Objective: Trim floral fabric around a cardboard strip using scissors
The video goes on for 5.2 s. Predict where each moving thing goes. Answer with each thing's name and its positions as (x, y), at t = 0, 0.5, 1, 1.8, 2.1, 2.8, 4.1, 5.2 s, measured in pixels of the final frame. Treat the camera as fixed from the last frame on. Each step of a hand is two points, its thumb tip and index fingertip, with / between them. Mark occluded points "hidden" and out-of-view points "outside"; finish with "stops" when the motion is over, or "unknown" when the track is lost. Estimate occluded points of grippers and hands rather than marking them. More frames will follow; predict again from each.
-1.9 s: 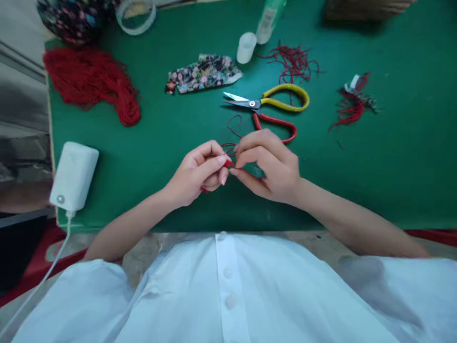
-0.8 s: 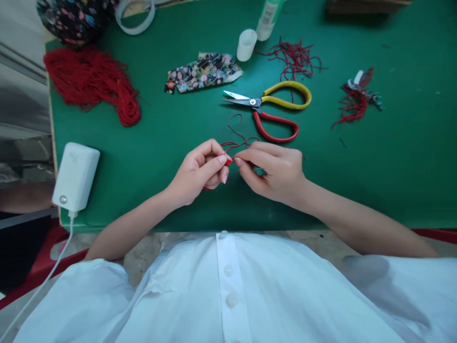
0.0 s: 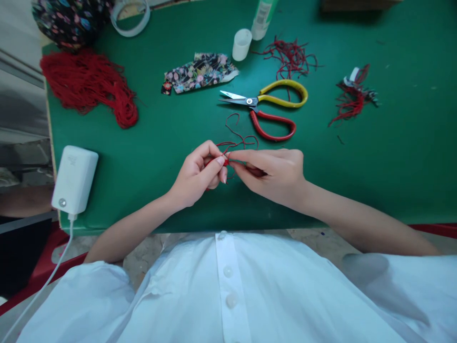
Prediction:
small red yarn tassel with tying thread: (226, 162) (226, 163) (216, 165) (213, 158) (224, 166) (231, 172) (217, 173) (229, 168)
left hand: (236, 153)/(219, 160) (234, 156)/(219, 164) (219, 154)/(208, 163) (223, 145)/(205, 156) (225, 159)/(217, 167) (236, 164)/(222, 171) (230, 170)/(229, 176) (238, 160)/(227, 167)
right hand: (234, 160)/(224, 164) (230, 157)/(220, 145) (240, 133)/(247, 114) (226, 159)/(224, 166) (229, 156)/(225, 170) (233, 152)/(233, 158) (235, 167)/(243, 178) (236, 161)/(235, 170)

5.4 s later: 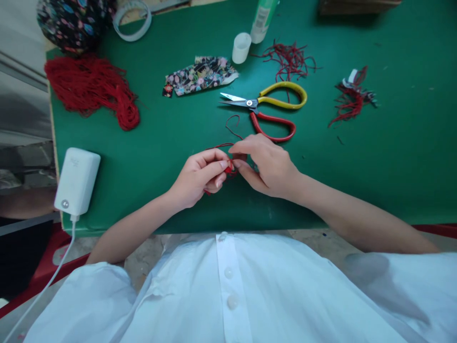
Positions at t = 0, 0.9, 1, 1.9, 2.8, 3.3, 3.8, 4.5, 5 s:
small red yarn tassel with tying thread: (229, 169) (232, 179) (232, 180) (225, 179) (222, 170) (224, 167) (225, 166) (226, 169) (220, 166)
left hand: (239, 160)/(226, 167) (241, 174)/(230, 177) (241, 176)/(232, 179) (235, 171)/(231, 175) (230, 158)/(225, 164) (233, 157)/(224, 163) (236, 158)/(223, 162) (239, 155)/(223, 166) (226, 152)/(219, 165)
right hand: (235, 160)/(225, 159) (237, 159)/(248, 157) (237, 158)/(252, 152) (231, 151)/(228, 143) (230, 164)/(234, 167) (229, 160)/(232, 165) (228, 160)/(229, 163) (230, 161)/(229, 171) (231, 168)/(230, 177)

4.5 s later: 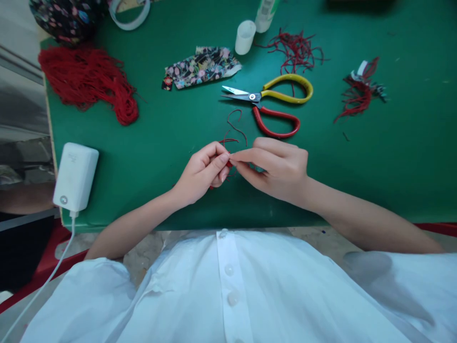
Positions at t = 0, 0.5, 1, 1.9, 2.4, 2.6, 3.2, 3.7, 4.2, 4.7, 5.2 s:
small red yarn tassel with tying thread: (228, 165) (222, 162) (216, 159) (211, 156) (221, 166) (224, 168) (222, 169) (214, 163) (212, 163) (212, 163) (211, 184)
left hand: (241, 150)/(225, 162) (228, 148)/(220, 161) (224, 140)/(214, 154) (214, 130)/(205, 150) (228, 147)/(216, 158) (228, 149)/(221, 163) (224, 146)/(219, 159) (220, 140)/(213, 152) (219, 138)/(210, 152) (219, 135)/(207, 149) (248, 159)/(228, 171)
right hand: (232, 157)/(231, 167) (232, 164)/(231, 174) (233, 164)/(229, 175) (234, 160)/(231, 170) (228, 171)/(228, 166) (228, 170)/(231, 174) (225, 174)/(232, 179) (232, 168)/(233, 176) (231, 172)/(230, 180) (232, 175)/(229, 182) (249, 151)/(273, 168)

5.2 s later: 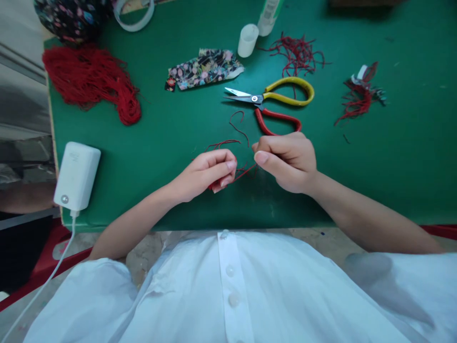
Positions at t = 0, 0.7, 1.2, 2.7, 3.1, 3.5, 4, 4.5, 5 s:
small red yarn tassel with tying thread: (214, 185) (220, 191) (216, 184) (232, 169) (232, 171) (231, 171) (231, 174) (224, 166) (206, 153)
left hand: (251, 160)/(230, 172) (257, 169)/(237, 182) (247, 155)/(231, 168) (236, 157)/(234, 163) (234, 155)/(234, 164) (238, 155)/(235, 166) (240, 158)/(237, 166) (231, 148)/(229, 158) (201, 130)/(208, 136)
right hand: (253, 152)/(275, 169) (253, 142)/(243, 133) (239, 154)/(245, 169) (233, 161)/(236, 154) (229, 168)/(233, 164) (231, 168)/(235, 164) (240, 164)/(248, 152) (251, 147)/(247, 152) (239, 158)/(280, 167)

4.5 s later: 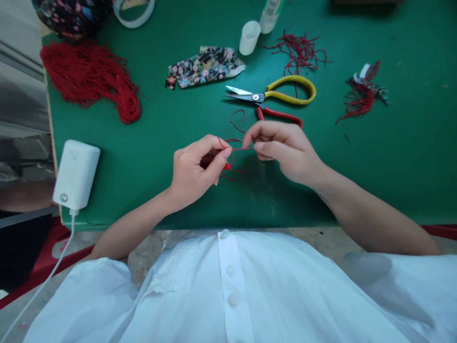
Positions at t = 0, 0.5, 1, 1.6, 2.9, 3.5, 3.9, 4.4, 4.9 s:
small red yarn tassel with tying thread: (225, 165) (207, 152) (206, 151) (209, 150) (228, 168) (221, 154) (224, 152) (220, 171) (218, 184)
left hand: (232, 147)/(230, 157) (202, 128)/(209, 134) (190, 128)/(198, 135) (199, 127)/(203, 138) (236, 159)/(234, 153) (223, 146)/(225, 150) (227, 146)/(224, 161) (232, 149)/(239, 173) (247, 153)/(231, 172)
right hand: (252, 146)/(248, 151) (240, 157)/(281, 166) (240, 171)/(279, 174) (244, 177)/(283, 176) (227, 177)/(219, 147) (241, 144)/(258, 162) (264, 119)/(281, 146) (263, 119)/(278, 146) (248, 131)/(266, 149)

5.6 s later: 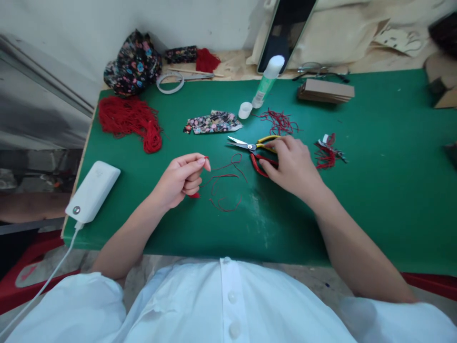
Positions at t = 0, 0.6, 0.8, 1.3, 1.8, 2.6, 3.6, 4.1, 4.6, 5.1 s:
small red yarn tassel with tying thread: (194, 193) (188, 186) (188, 187) (207, 167) (216, 172) (208, 188) (199, 200) (202, 200) (201, 197) (205, 212)
scissors with red and yellow handles: (258, 150) (264, 156) (259, 180) (243, 200) (242, 200) (242, 207) (246, 207) (247, 206) (264, 175) (253, 154)
left hand: (213, 159)/(205, 170) (206, 154)/(199, 163) (210, 156)/(203, 165) (216, 163)/(209, 173) (218, 169)/(213, 185) (220, 176)/(211, 193) (222, 176)/(223, 164) (221, 175)/(215, 191) (217, 164)/(212, 179) (233, 181)/(227, 195)
right hand: (261, 158)/(263, 149) (256, 163)/(268, 156) (260, 180)/(254, 192) (248, 192)/(241, 217) (246, 200)/(239, 213) (244, 208)/(239, 217) (243, 209)/(241, 215) (247, 205)/(238, 213) (243, 174)/(264, 176) (239, 184)/(231, 169)

